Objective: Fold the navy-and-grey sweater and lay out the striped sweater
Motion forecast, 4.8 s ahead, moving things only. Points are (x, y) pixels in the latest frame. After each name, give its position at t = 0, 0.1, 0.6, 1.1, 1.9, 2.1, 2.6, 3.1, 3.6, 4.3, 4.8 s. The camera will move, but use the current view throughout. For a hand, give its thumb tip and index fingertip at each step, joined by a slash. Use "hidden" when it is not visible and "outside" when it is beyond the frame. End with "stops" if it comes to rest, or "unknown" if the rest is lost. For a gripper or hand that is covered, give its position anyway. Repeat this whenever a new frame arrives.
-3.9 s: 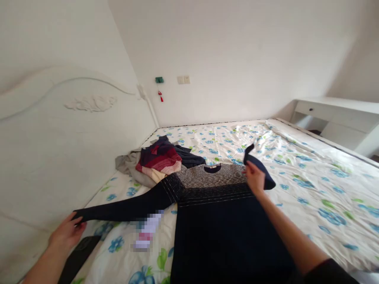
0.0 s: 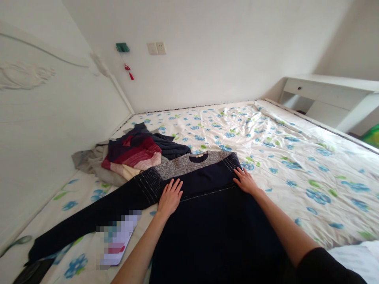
cream garment: (130, 172) (130, 172) (130, 172) (130, 172) (130, 172) (130, 172) (130, 172) (130, 172) (130, 172) (141, 175) (119, 163)
left hand: (181, 189)/(184, 180) (181, 191)/(184, 182) (203, 180)/(205, 170) (184, 188)/(183, 177) (172, 210)/(172, 197) (156, 210)/(158, 200) (57, 255)/(61, 248) unknown
right hand: (235, 177)/(234, 167) (236, 178)/(236, 169) (220, 172)/(219, 162) (231, 172)/(234, 164) (229, 186)/(230, 176) (233, 187)/(233, 179) (225, 201)/(223, 191) (229, 188)/(227, 180) (244, 179)/(242, 179) (238, 172)/(240, 175) (236, 176)/(238, 177)

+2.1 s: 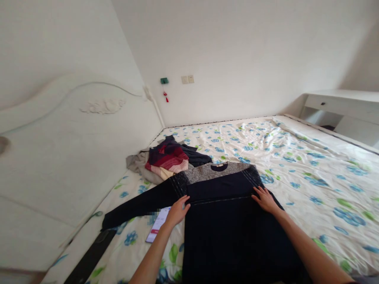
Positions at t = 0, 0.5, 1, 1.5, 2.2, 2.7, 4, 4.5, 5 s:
cream garment: (165, 174) (165, 174) (165, 174) (165, 174) (175, 175) (161, 165) (168, 174) stops
left hand: (187, 204)/(188, 197) (125, 225)/(126, 221) unknown
right hand: (253, 195)/(253, 187) (246, 205)/(244, 197) (249, 193)/(247, 187) (264, 187)/(262, 187) (258, 180)/(259, 184) (256, 184)/(258, 186) (258, 188)/(258, 186) (258, 179)/(258, 177) (262, 184)/(262, 181)

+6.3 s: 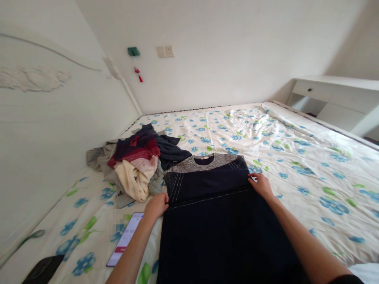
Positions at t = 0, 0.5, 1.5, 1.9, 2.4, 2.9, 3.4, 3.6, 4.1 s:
navy-and-grey sweater: (213, 211) (214, 211) (214, 205) (211, 200) (216, 201) (225, 236) (227, 243) (226, 244) (224, 237)
left hand: (166, 205)/(168, 204) (174, 203)/(176, 202) (175, 183)/(172, 181) (178, 175)/(175, 171) (173, 165)/(170, 160) (163, 236)/(168, 233) (168, 257)/(158, 250) (161, 266)/(161, 251) (180, 214)/(176, 208)
right hand: (249, 179)/(247, 177) (246, 185)/(242, 183) (243, 171)/(246, 168) (239, 165)/(242, 162) (255, 158)/(256, 158) (268, 194)/(268, 196) (282, 236)/(280, 227) (289, 241)/(288, 234) (262, 202)/(260, 195)

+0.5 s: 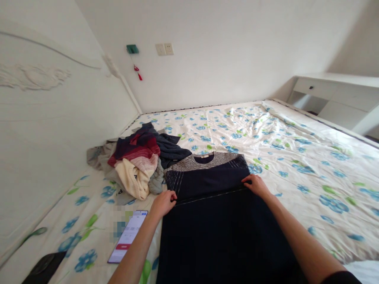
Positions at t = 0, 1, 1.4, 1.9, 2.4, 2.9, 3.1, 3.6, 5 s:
navy-and-grey sweater: (213, 209) (213, 204) (211, 198) (216, 200) (225, 234) (226, 241) (225, 242) (223, 235) (218, 219)
left hand: (174, 202)/(176, 200) (175, 181)/(172, 180) (178, 174)/(175, 170) (173, 164)/(170, 158) (163, 234)/(167, 231) (168, 253)/(158, 246) (161, 262)/(161, 248) (180, 212)/(176, 206) (193, 252)/(198, 250)
right hand: (245, 184)/(242, 182) (243, 170)/(246, 167) (239, 164)/(242, 161) (255, 157)/(256, 157) (267, 193)/(267, 195) (281, 234)/(279, 226) (288, 240)/(287, 233) (261, 201)/(260, 194) (261, 229)/(271, 239)

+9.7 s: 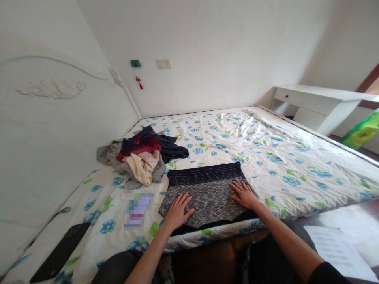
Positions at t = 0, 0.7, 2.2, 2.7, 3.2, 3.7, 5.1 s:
left hand: (192, 208)/(192, 197) (190, 176)/(190, 170) (182, 229)/(186, 226) (180, 231)/(183, 228) (180, 228)/(187, 222) (181, 229)/(184, 229) (171, 200)/(166, 206)
right hand: (232, 196)/(230, 184) (204, 175)/(205, 166) (244, 213)/(237, 209) (245, 216)/(239, 211) (241, 214)/(238, 213) (245, 217)/(242, 217) (246, 190)/(252, 190)

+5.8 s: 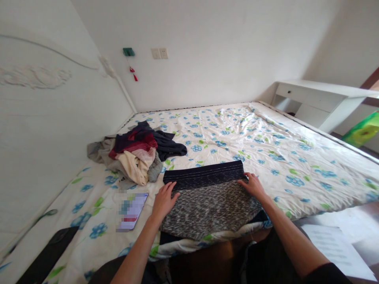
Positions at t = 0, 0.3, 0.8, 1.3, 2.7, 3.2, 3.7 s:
navy-and-grey sweater: (208, 201) (208, 201) (208, 201) (208, 202) (290, 171) stops
left hand: (177, 193)/(175, 183) (198, 184)/(199, 173) (177, 178)/(173, 171) (168, 187)/(161, 183) (209, 190)/(206, 185) (145, 182)/(143, 178) (131, 170)/(134, 169)
right hand: (239, 180)/(243, 174) (210, 183)/(212, 168) (226, 169)/(229, 162) (241, 178)/(246, 175) unknown

